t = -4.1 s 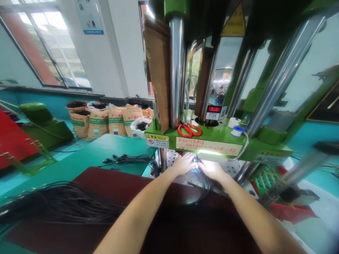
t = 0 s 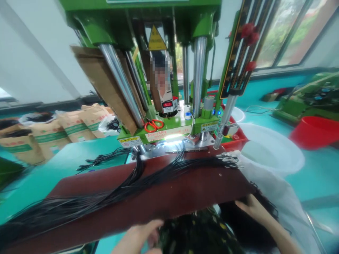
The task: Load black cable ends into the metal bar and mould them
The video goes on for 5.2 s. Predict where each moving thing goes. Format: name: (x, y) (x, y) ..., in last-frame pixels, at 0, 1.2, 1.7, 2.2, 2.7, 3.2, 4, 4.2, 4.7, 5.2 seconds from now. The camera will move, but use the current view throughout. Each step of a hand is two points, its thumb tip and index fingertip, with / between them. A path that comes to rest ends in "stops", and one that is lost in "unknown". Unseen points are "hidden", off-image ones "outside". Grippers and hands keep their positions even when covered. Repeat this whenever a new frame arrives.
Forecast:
slotted metal bar: (176, 152) (176, 152) (176, 152) (176, 152) (176, 152) (176, 152) (188, 150) (188, 151) (203, 167) (201, 164)
bunch of black cables: hidden (187, 149) (197, 148) (221, 189) (209, 196) (212, 203) (193, 187) (187, 187) (201, 183) (203, 184)
right hand: (236, 199)/(234, 190) (242, 184)/(234, 173) (217, 178)/(209, 168) (212, 178)/(202, 179) (210, 167)/(200, 159) (198, 180)/(186, 180) (201, 149)/(195, 148) (201, 153)/(198, 153) (212, 174)/(206, 172) (211, 178)/(207, 171)

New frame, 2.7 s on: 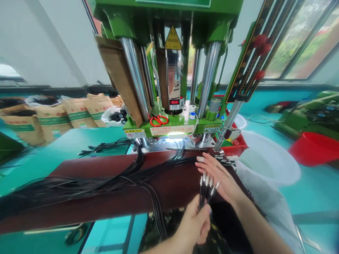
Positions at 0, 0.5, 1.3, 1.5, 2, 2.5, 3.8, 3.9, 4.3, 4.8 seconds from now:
slotted metal bar: (177, 149) (177, 149) (188, 149) (189, 150) (202, 166) (199, 163) (200, 165) (201, 164) (197, 167) (196, 169)
bunch of black cables: (204, 194) (207, 200) (190, 184) (185, 183) (198, 181) (199, 182) (189, 178) (188, 179) (192, 181) (191, 182)
left hand: (211, 202)/(209, 204) (213, 193)/(212, 200) (193, 174)/(195, 181) (191, 175)/(190, 183) (205, 180)/(203, 186) (208, 183)/(205, 189) (194, 171)/(197, 179) (192, 170)/(194, 178) (201, 177)/(199, 185) (194, 175)/(197, 183)
right hand: (209, 166)/(201, 158) (196, 177)/(185, 176) (201, 150)/(196, 148) (200, 153)/(198, 153) (210, 174)/(204, 172) (208, 177)/(205, 171) (209, 177)/(206, 172) (209, 177)/(207, 171) (208, 179)/(203, 173) (207, 181)/(203, 174)

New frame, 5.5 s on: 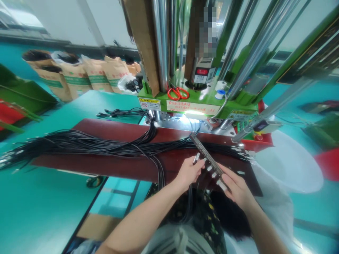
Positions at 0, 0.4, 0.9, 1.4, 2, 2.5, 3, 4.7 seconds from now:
slotted metal bar: (208, 157) (206, 160) (207, 161) (205, 162) (205, 162) (204, 162) (203, 163) (216, 153)
bunch of black cables: (199, 168) (198, 170) (198, 172) (198, 173) (195, 174) (196, 174) (197, 174) (207, 160)
left hand: (206, 159)/(202, 166) (204, 160)/(200, 167) (203, 160)/(198, 172) (202, 161)/(192, 173) (181, 146)/(184, 158) (191, 154)/(190, 166) (191, 151)/(190, 164) (187, 135)/(187, 132)
right hand: (221, 172)/(215, 164) (218, 176)/(212, 165) (220, 174)/(213, 166) (220, 176)/(213, 166) (220, 174)/(213, 166) (219, 175)/(213, 168) (218, 178)/(210, 167) (226, 159)/(221, 160)

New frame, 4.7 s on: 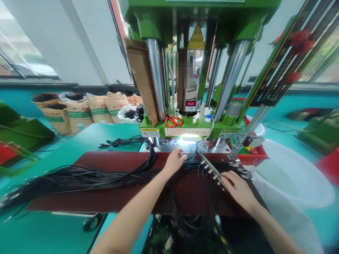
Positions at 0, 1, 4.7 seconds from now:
bunch of black cables: (191, 157) (190, 159) (190, 146)
left hand: (186, 157)/(185, 154) (198, 144)/(198, 144) (198, 145)/(198, 147)
right hand: (225, 177)/(221, 178) (226, 177)/(222, 178) (205, 124)/(205, 129)

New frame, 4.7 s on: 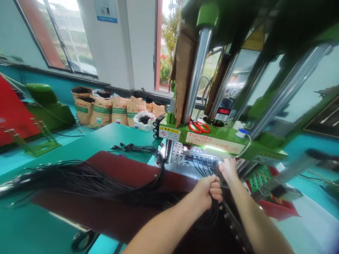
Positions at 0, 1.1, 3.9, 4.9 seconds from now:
slotted metal bar: (234, 224) (234, 224) (202, 156) (203, 158)
slotted metal bar: (204, 159) (211, 180) hidden hidden
bunch of black cables: (209, 178) (138, 153) (143, 148) (143, 148)
bunch of black cables: hidden (221, 225) (203, 175) (202, 177)
left hand: (217, 178)/(218, 181) (141, 148)/(138, 149) unknown
right hand: (224, 153)/(223, 158) (232, 194)/(231, 190) (213, 162)/(213, 163) unknown

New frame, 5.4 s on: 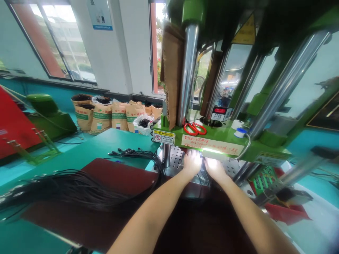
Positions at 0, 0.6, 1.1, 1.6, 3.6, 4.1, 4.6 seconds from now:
bunch of black cables: (203, 182) (204, 184) (205, 178) (204, 177) (210, 188) stops
left hand: (200, 158)/(198, 155) (202, 158)/(201, 158) (201, 163)/(200, 156) (200, 159)/(198, 152) (135, 248)/(131, 236) (132, 251)/(127, 238) (132, 250)/(126, 240)

